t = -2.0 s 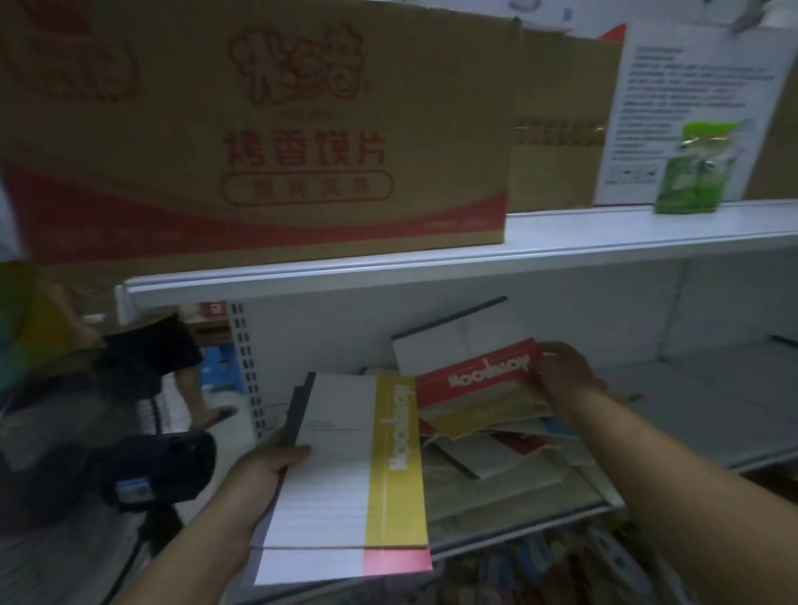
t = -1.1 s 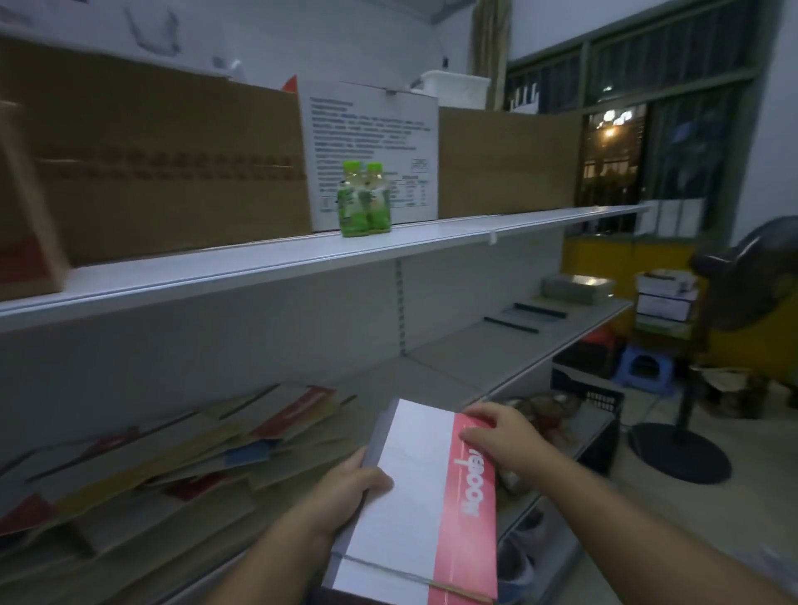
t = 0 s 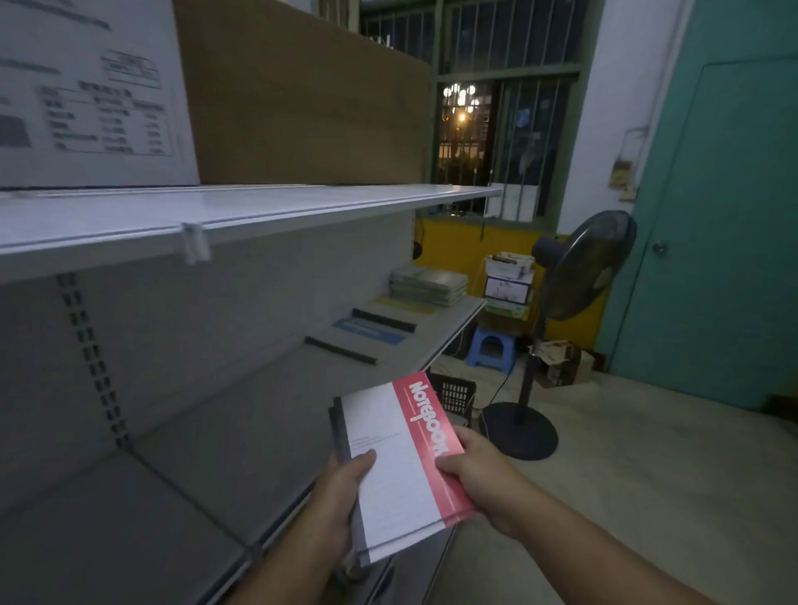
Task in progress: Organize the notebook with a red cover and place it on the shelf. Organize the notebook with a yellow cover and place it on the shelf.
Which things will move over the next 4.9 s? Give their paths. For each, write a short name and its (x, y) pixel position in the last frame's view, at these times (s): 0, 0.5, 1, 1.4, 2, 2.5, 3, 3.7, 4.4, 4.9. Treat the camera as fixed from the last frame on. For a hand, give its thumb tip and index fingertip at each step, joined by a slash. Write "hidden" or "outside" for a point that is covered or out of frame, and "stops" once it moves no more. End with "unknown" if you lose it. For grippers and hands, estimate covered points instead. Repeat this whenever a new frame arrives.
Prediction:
notebook stack with red-striped top cover: (399, 464) (430, 384) (386, 342) (370, 338) (365, 339) (367, 336) (359, 339) stops
left hand: (380, 459)/(376, 444) (417, 386)/(427, 371) (394, 352)/(374, 337) (399, 348)/(347, 337) (392, 348)/(363, 344) (361, 365)/(320, 363) (315, 581)/outside unknown
right hand: (436, 461)/(429, 439) (455, 384)/(442, 363) (410, 328)/(399, 328) (389, 328)/(381, 323) (385, 331)/(378, 335) (388, 341)/(386, 341) (344, 491)/(286, 478) outside unknown

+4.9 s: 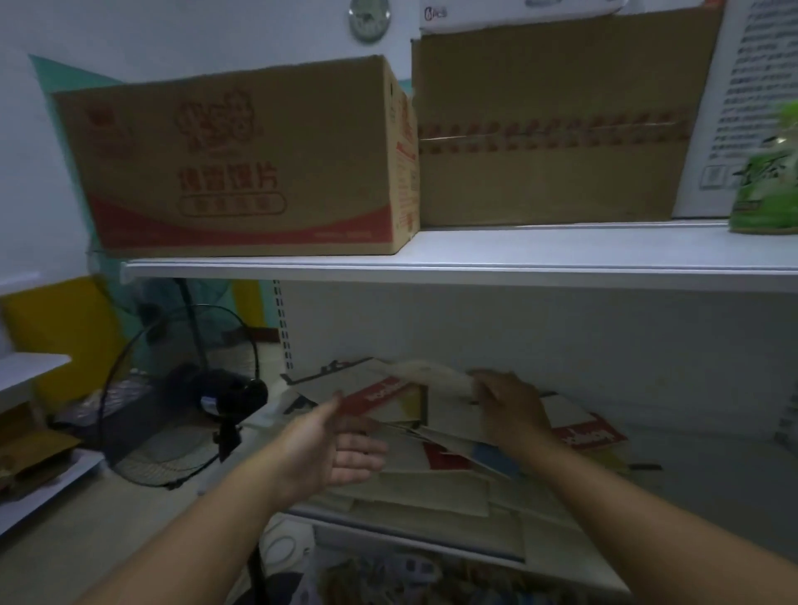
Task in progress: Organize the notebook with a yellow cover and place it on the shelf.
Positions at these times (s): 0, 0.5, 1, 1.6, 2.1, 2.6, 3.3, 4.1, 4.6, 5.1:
notebook stack with yellow-striped top cover: (439, 378) (454, 437) (412, 434) (361, 447) (461, 458) outside outside outside outside outside
left hand: (343, 392)/(376, 430) (416, 452)/(428, 451) (385, 411)/(393, 415) (319, 447)/(328, 408) (419, 425)/(417, 421) outside outside outside outside outside
right hand: (477, 376)/(463, 371) (498, 433)/(499, 386) (527, 413)/(508, 397) (450, 428)/(461, 443) (460, 519)/(449, 500) outside outside outside outside outside

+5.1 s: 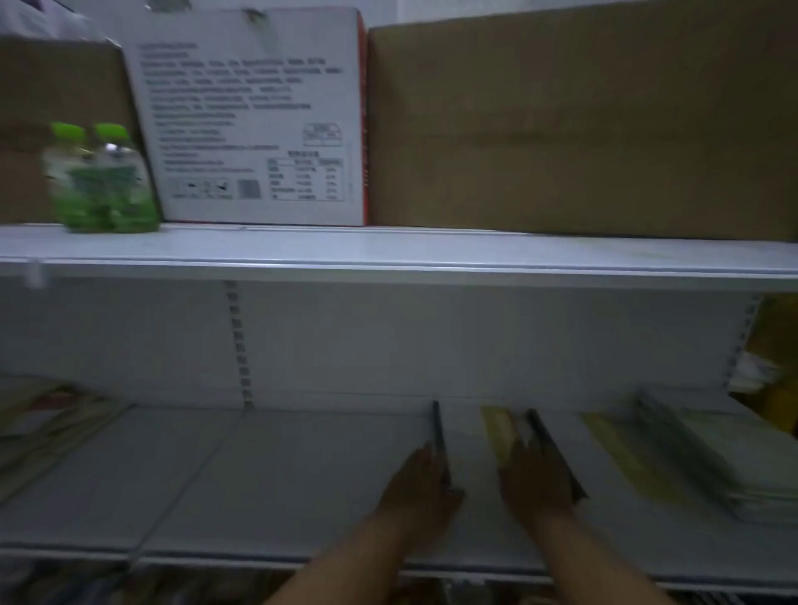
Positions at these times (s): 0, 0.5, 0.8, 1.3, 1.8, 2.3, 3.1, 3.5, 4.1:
left hand: (460, 485)/(438, 440) outside outside outside outside outside outside outside outside
right hand: (501, 457)/(515, 444) outside/(20, 486) outside outside outside outside outside outside outside

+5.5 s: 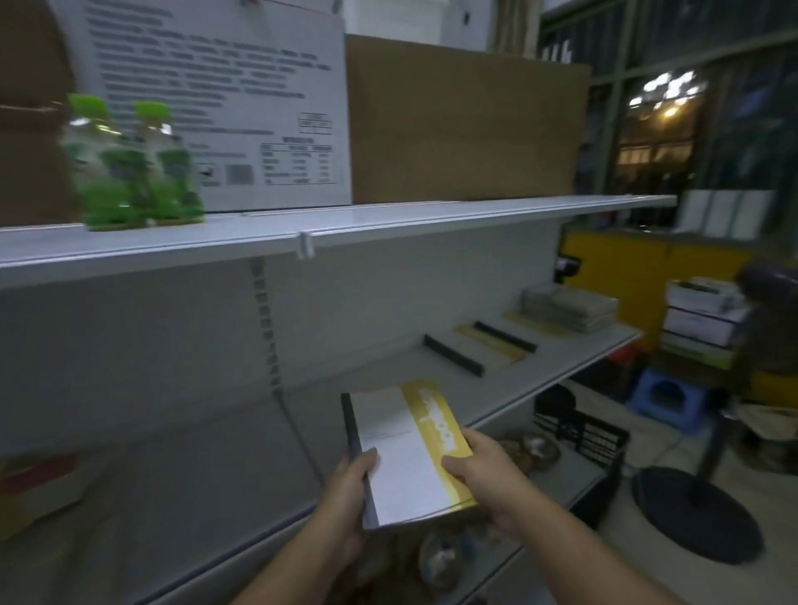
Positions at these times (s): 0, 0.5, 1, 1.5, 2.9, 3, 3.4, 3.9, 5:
notebook stack with yellow-striped top cover: (405, 454) (508, 376) (534, 331) (525, 333) hidden hidden hidden hidden hidden
left hand: (374, 455)/(379, 450) (486, 363)/(482, 364) (563, 348)/(518, 321) (541, 353)/(515, 323) outside outside outside outside unknown
right hand: (443, 464)/(433, 444) (548, 378)/(525, 365) (567, 322)/(553, 322) (550, 323)/(539, 323) (238, 571)/(192, 557) (163, 582)/(126, 564) outside outside unknown

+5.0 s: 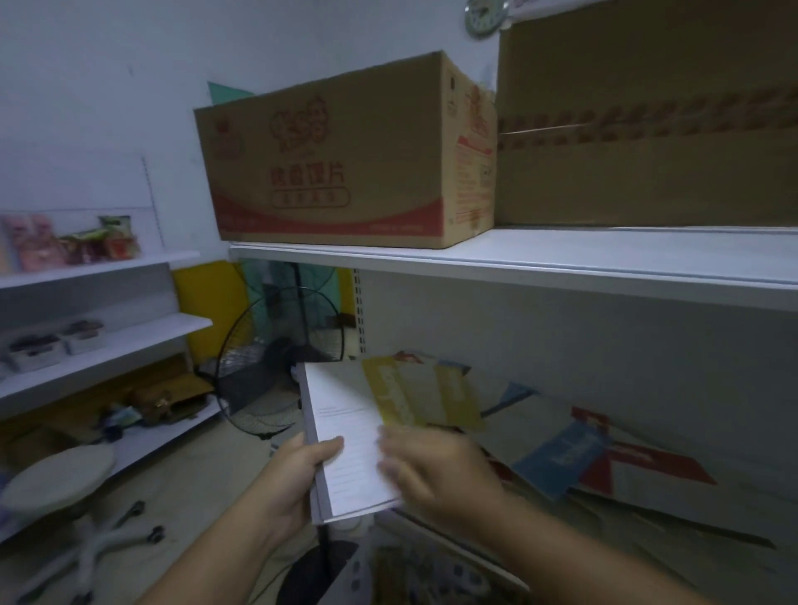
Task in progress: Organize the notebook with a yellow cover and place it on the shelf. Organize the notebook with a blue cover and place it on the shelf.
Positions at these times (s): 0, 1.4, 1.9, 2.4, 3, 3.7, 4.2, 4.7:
notebook stack with yellow-striped top cover: (362, 437) outside hidden hidden hidden hidden hidden hidden
left hand: (345, 443)/(352, 428) outside unknown
right hand: (379, 452)/(371, 438) outside unknown

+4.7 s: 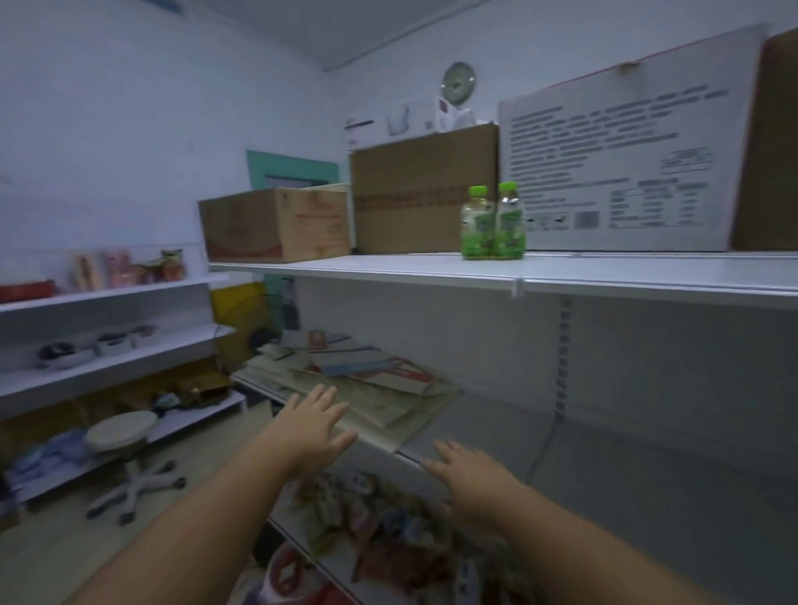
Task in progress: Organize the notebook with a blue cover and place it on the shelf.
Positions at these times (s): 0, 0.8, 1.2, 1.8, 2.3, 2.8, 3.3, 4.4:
notebook stack with blue-striped top cover: (349, 362) (349, 362) (341, 352) (346, 336) (310, 347) (322, 362) (284, 351) (477, 449)
left hand: (358, 426)/(350, 394) (300, 377)/(298, 361) (283, 329)/(302, 350) (318, 336)/(321, 333) (283, 340)/(290, 338) (298, 332)/(303, 342) (256, 339)/(263, 336) (439, 430)/(449, 425)
right hand: (439, 496)/(418, 449) (335, 375)/(329, 353) (348, 345)/(343, 341) (347, 347)/(349, 317) (356, 368)/(358, 373) (331, 341)/(326, 336) (316, 364)/(333, 359) (470, 450)/(513, 439)

